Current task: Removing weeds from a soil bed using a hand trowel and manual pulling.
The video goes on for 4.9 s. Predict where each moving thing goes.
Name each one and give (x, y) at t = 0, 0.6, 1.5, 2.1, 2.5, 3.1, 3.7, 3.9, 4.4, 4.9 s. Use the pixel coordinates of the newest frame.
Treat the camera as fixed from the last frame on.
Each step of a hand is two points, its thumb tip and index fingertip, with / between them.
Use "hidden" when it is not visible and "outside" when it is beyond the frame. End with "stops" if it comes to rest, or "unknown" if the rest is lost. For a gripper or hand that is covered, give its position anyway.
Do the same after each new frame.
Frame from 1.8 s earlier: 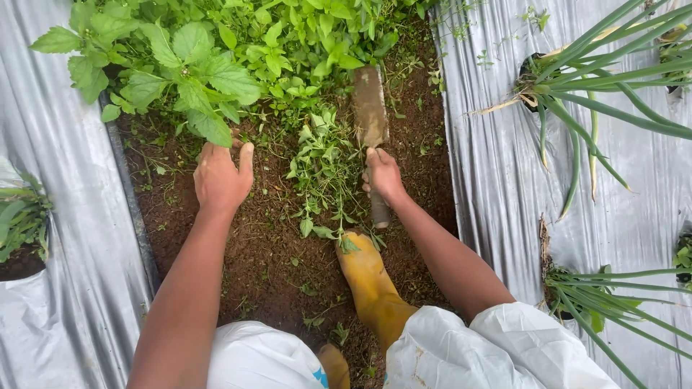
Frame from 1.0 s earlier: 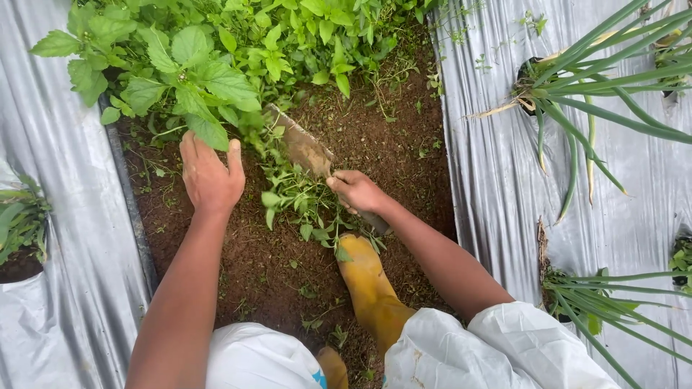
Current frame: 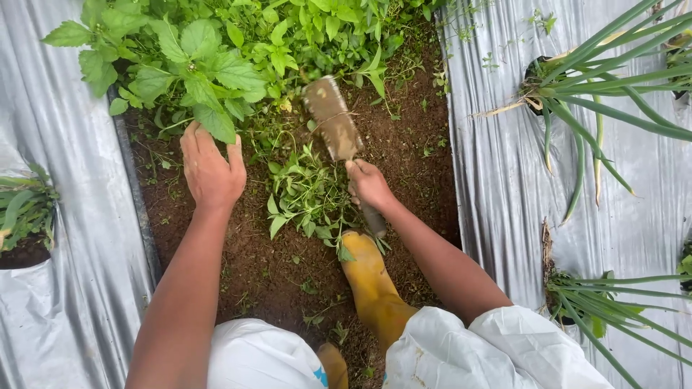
hand trowel with wooden handle: (344, 144) (349, 138) (337, 144) (366, 143) (373, 140) (326, 159) (307, 145) (317, 123) (289, 147) (299, 134)
large broad-leaved weed: (197, 70) (197, 70) (197, 70) (197, 70) (197, 70) (197, 70) (197, 70) (197, 70) (213, 76) (176, 92)
left hand: (232, 141)/(206, 127) (242, 140)/(213, 134) (231, 142)/(206, 127) (235, 141)/(204, 128) (239, 144)/(208, 130) (219, 145)/(193, 119) (208, 140)/(165, 121) (214, 137)/(167, 117) (214, 102)/(212, 97) (167, 118)/(172, 115)
right hand: (352, 164)/(351, 166) (345, 156)/(341, 170) (344, 164)/(340, 180) (368, 162)/(360, 174) (366, 160)/(365, 163) (339, 177)/(341, 190) (317, 156)/(319, 172) (327, 139)/(323, 150) (301, 155)/(306, 174) (303, 156)/(303, 168)

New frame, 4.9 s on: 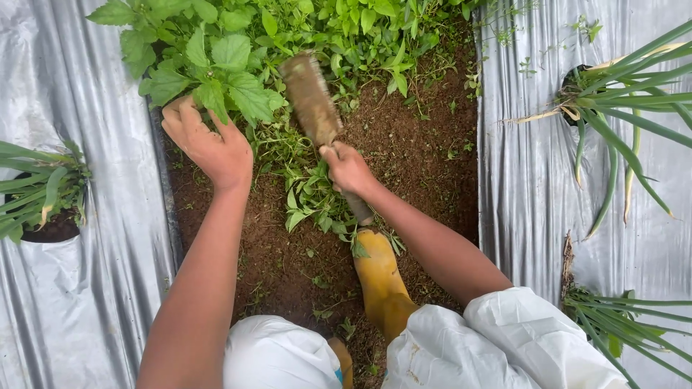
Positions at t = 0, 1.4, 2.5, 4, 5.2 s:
hand trowel with wooden handle: (324, 129) (315, 136) (298, 146) (345, 179) (471, 172)
large broad-leaved weed: (214, 78) (209, 91) (217, 172) (247, 123) (332, 200)
bunch of small cut weeds: (316, 192) (316, 192) (316, 192) (300, 202) (352, 221)
left hand: (203, 104)/(208, 101) (179, 113)/(184, 110) (182, 137)/(172, 162) (211, 122)/(203, 117) (306, 218)/(300, 205)
right hand: (326, 151)/(325, 163) (321, 156)/(324, 168) (311, 167)/(321, 181) (356, 210)/(366, 218) (489, 198)/(496, 194)

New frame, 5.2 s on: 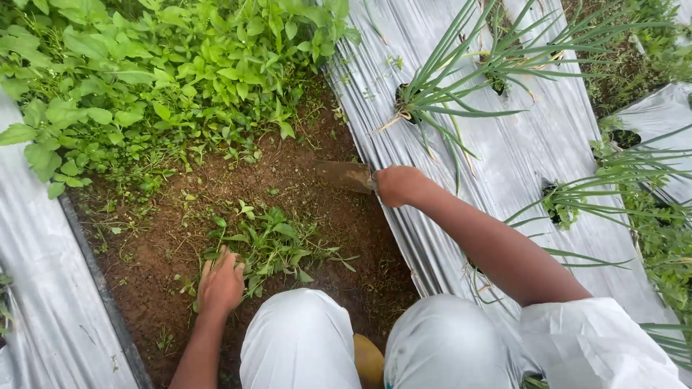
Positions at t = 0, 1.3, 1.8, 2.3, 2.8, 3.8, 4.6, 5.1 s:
hand trowel with wooden handle: (362, 178) (352, 168) (350, 165) (358, 157) (142, 188) (166, 197) (160, 208) (150, 216)
left hand: (240, 264)/(232, 255) (211, 321)/(201, 311) (174, 334)/(137, 304) (196, 327)/(147, 305) (74, 258)/(57, 247) (34, 271)/(22, 265) (37, 270)/(31, 263) (30, 276)/(31, 269)
right hand: (382, 193)/(387, 189) (354, 169)/(363, 182) (355, 166)/(363, 175) (365, 148)/(373, 158) (168, 215)/(167, 226) (185, 206)/(189, 219) (175, 215)/(178, 227) (169, 224)/(187, 234)

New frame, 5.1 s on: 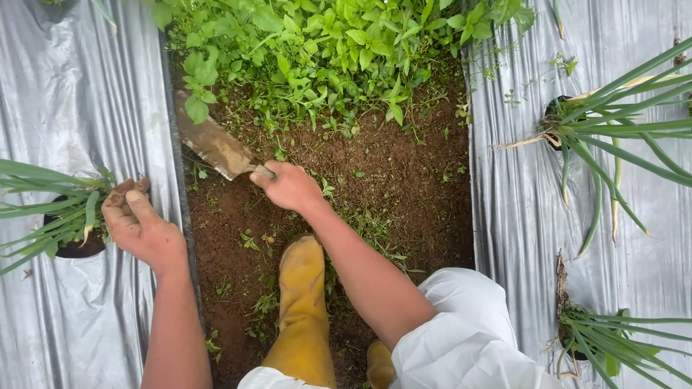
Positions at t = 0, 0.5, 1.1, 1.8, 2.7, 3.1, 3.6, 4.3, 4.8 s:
hand trowel with wooden handle: (238, 162) (284, 147) (297, 146) (326, 147) (309, 164) (330, 150) (337, 149) (398, 153) (381, 154)
bunch of small cut weeds: (357, 240) (357, 240) (357, 240) (357, 240) (357, 240) (357, 240) (357, 240) (350, 265) (362, 290)
left hand: (128, 194)/(130, 187) (128, 197)/(131, 191) (150, 190)/(143, 182) (152, 188)/(145, 179) (151, 186)/(145, 179) (152, 187)/(145, 179) (174, 184)/(161, 176) (342, 251)/(334, 229) (355, 261)/(355, 248)
right hand: (253, 175)/(266, 189) (296, 165)/(294, 170) (302, 166)/(303, 172) (331, 165)/(333, 170) (321, 179)/(324, 176) (335, 168)/(336, 169) (338, 162)/(338, 170) (372, 161)/(373, 164) (371, 165)/(382, 167)

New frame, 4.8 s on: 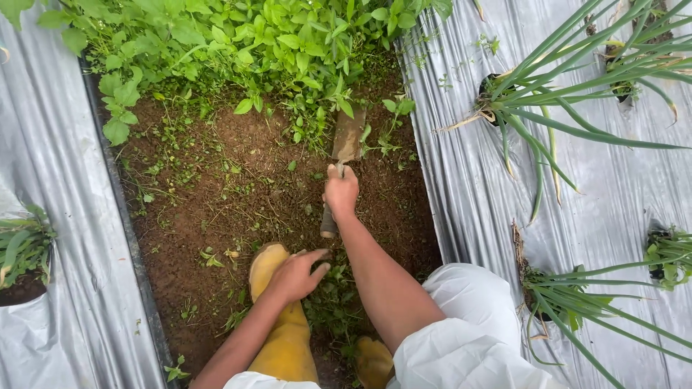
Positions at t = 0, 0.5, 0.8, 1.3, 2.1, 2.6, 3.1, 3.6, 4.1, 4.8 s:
hand trowel with wooden handle: (343, 157) (298, 160) (317, 157) (370, 133) (370, 110) (375, 104) (381, 111) (378, 120) (362, 169) (413, 111)
left hand: (326, 265)/(326, 253) (300, 254)/(287, 242) (301, 254)/(287, 243) (298, 254)/(290, 245) (295, 253)/(290, 251) (299, 256)/(293, 256) (305, 257)/(294, 252) (193, 284)/(181, 273) (131, 200)/(107, 180) (144, 200)/(116, 175)
right hand: (334, 169)/(346, 170) (296, 178)/(307, 175) (311, 171)/(319, 172) (345, 143)/(345, 151) (358, 121)/(369, 125) (365, 115)/(376, 118) (371, 126)/(379, 127) (366, 146)/(369, 146) (370, 195)/(373, 190) (410, 132)/(414, 143)

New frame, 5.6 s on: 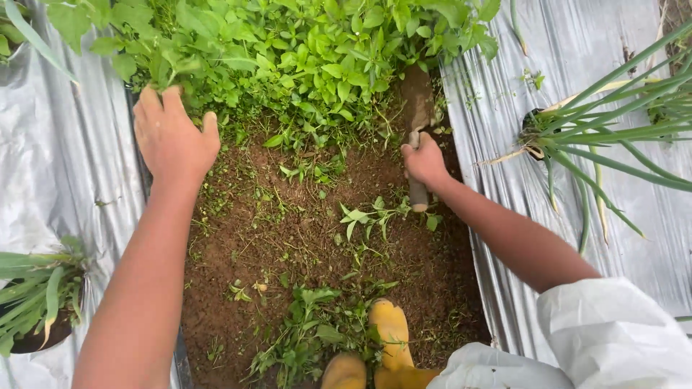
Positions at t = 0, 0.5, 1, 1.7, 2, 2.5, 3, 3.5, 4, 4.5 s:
hand trowel with wooden handle: (416, 128) (397, 143) (379, 150) (400, 140) (414, 130) (414, 122) (405, 126) (395, 131) (372, 156) (386, 144)
left hand: (208, 114)/(176, 92) (273, 144)/(255, 129) (278, 161)/(253, 142) (269, 187)/(256, 157) (270, 185)/(256, 156) (268, 188)/(254, 159) (267, 188)/(254, 158) (269, 187)/(254, 160) (268, 186)/(256, 160) (282, 188)/(273, 161)
right hand: (405, 147)/(409, 149) (387, 167)/(394, 164) (376, 175)/(374, 173) (390, 164)/(392, 162) (400, 154)/(405, 151) (403, 142)/(405, 141) (398, 149)/(397, 147) (389, 153)/(389, 152) (371, 180)/(371, 179) (376, 163)/(374, 162)

